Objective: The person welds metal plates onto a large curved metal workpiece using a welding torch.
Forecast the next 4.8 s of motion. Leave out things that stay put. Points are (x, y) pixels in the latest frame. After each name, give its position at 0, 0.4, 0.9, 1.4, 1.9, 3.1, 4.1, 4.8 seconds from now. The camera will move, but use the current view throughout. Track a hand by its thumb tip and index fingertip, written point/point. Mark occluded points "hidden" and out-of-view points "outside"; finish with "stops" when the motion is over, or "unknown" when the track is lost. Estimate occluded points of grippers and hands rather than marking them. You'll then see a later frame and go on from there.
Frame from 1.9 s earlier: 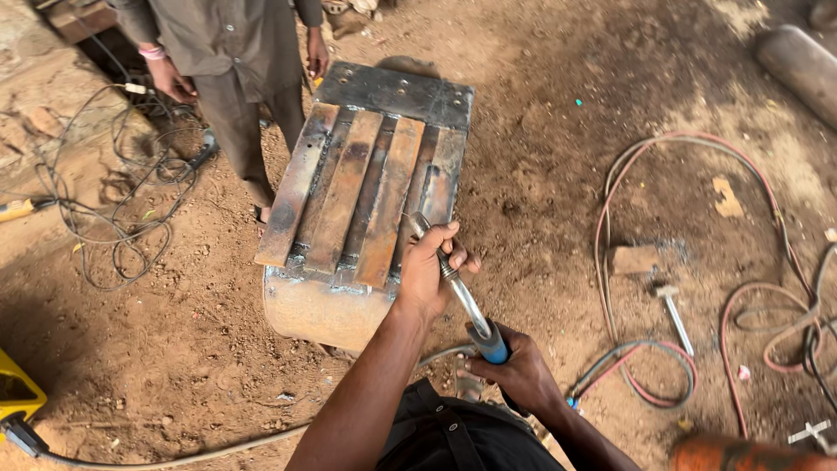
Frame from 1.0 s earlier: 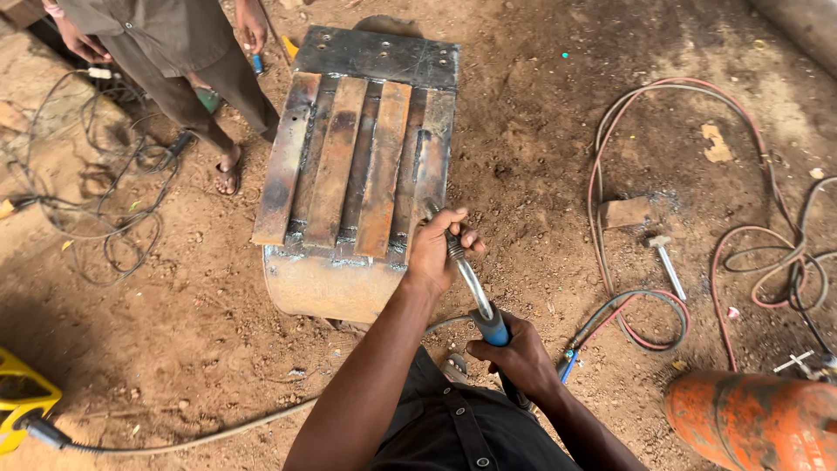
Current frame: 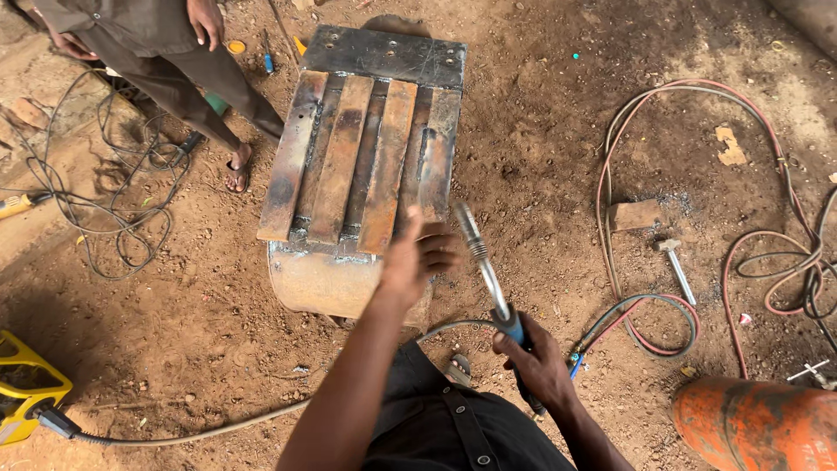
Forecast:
blue-handled MIG welding torch: (504, 311) (520, 291) (493, 294) (481, 296) (482, 296) (525, 281) (546, 204) (498, 195)
left hand: (413, 214)/(443, 232) (274, 346)/(290, 353) (319, 416)/(312, 430) (316, 345)/(330, 346) (395, 279)/(417, 289) (244, 339)/(261, 345) (335, 282)/(334, 281) (385, 277)/(365, 244)
right hand: (498, 338)/(505, 318) (514, 307)/(516, 306) (488, 300)/(490, 310) (480, 306)/(483, 316) (480, 303)/(482, 314) (520, 293)/(520, 298) (526, 225)/(539, 205) (507, 209)/(500, 193)

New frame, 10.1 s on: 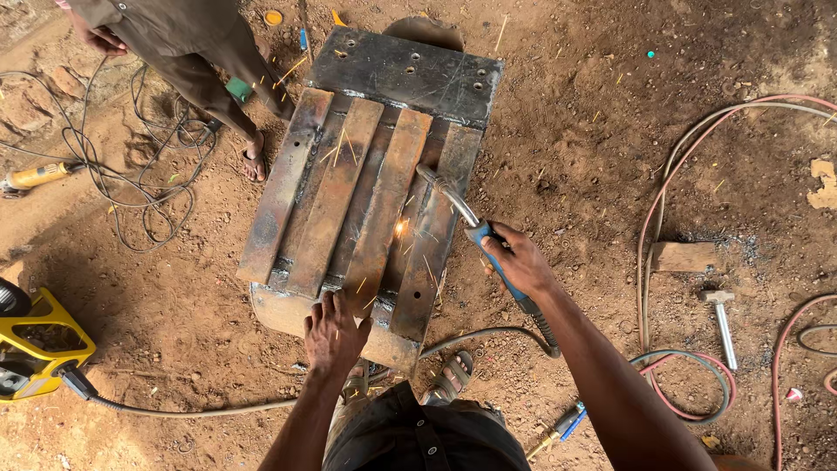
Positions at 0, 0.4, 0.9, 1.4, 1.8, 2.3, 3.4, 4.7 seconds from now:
blue-handled MIG welding torch: (476, 228) (476, 228) (478, 228) (488, 229) (488, 230) (479, 228) (479, 228) (453, 231)
right hand: (485, 243)/(483, 226) (488, 243)/(482, 227) (488, 243)/(481, 227) (496, 242)/(496, 223) (498, 246)/(496, 225) (492, 246)/(486, 225) (490, 242)/(484, 225) (457, 258)/(451, 242)

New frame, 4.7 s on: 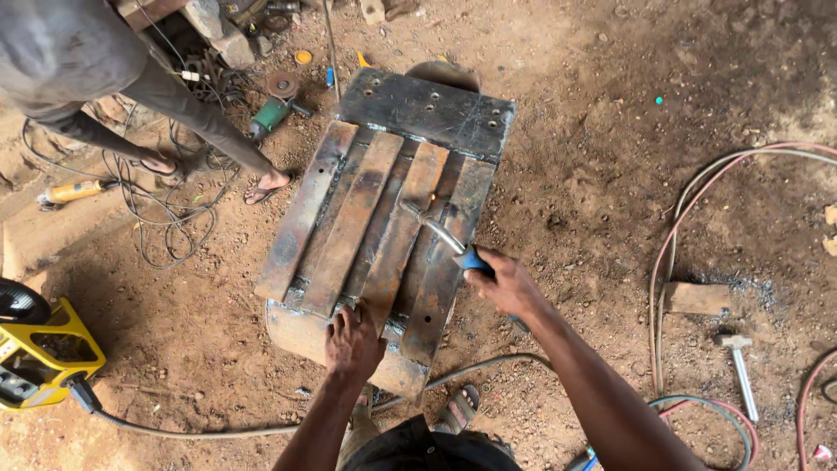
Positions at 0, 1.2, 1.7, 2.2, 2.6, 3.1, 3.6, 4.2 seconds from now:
blue-handled MIG welding torch: (464, 254) (499, 284) outside (348, 417) (343, 350) (349, 314) (366, 298) (368, 269)
left hand: (381, 345)/(357, 303) (381, 325)/(381, 299) (393, 337)/(409, 319) (363, 259)/(382, 243) (338, 168)/(356, 172) (368, 126)/(378, 137) (360, 133)/(368, 147) (390, 94)/(399, 123)
right hand: (467, 280)/(462, 265) (487, 312)/(496, 286) outside (316, 418)/(345, 421) (320, 348)/(336, 362) (330, 307)/(337, 330) (346, 291)/(363, 311) (347, 265)/(363, 288)

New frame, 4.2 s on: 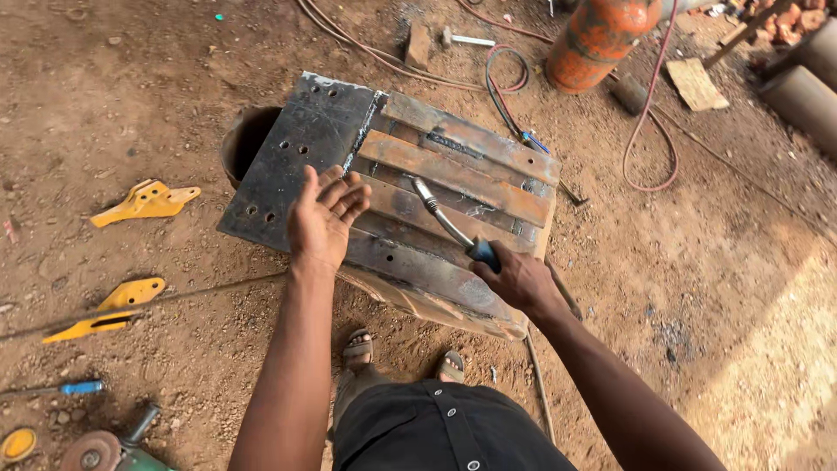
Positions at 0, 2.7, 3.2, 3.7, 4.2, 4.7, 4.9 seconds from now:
blue-handled MIG welding torch: (475, 247) hidden (442, 266) (464, 273) (460, 267) stops

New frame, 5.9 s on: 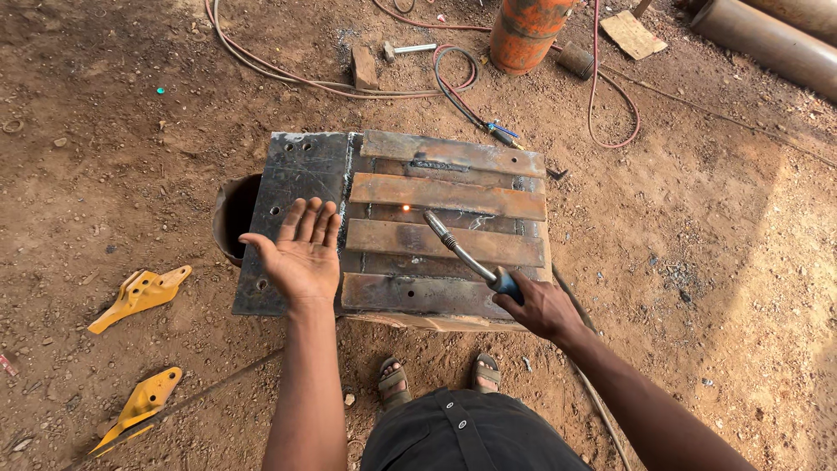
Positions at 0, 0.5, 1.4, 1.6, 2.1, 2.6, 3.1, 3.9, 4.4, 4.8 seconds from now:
blue-handled MIG welding torch: (498, 280) (534, 277) (601, 270) (614, 270) (571, 248) (551, 238) (529, 266) (509, 295) (500, 307) (501, 302)
left hand: (237, 237)/(304, 203) (255, 254)/(321, 218) (322, 233)/(354, 212) (344, 224)/(363, 208) (326, 226)/(383, 213) (332, 244)/(404, 221) (385, 226)/(453, 199) (456, 259)/(508, 231) (441, 268)/(496, 250) (388, 241)/(453, 222)
right hand: (497, 299)/(506, 273) (535, 295)/(541, 283) (600, 290)/(603, 283) (608, 290)/(611, 276) (572, 265)/(576, 259) (552, 253)/(558, 266) (531, 282)/(540, 288) (509, 310)/(522, 300) (498, 318)/(512, 310) (499, 316)/(512, 300)

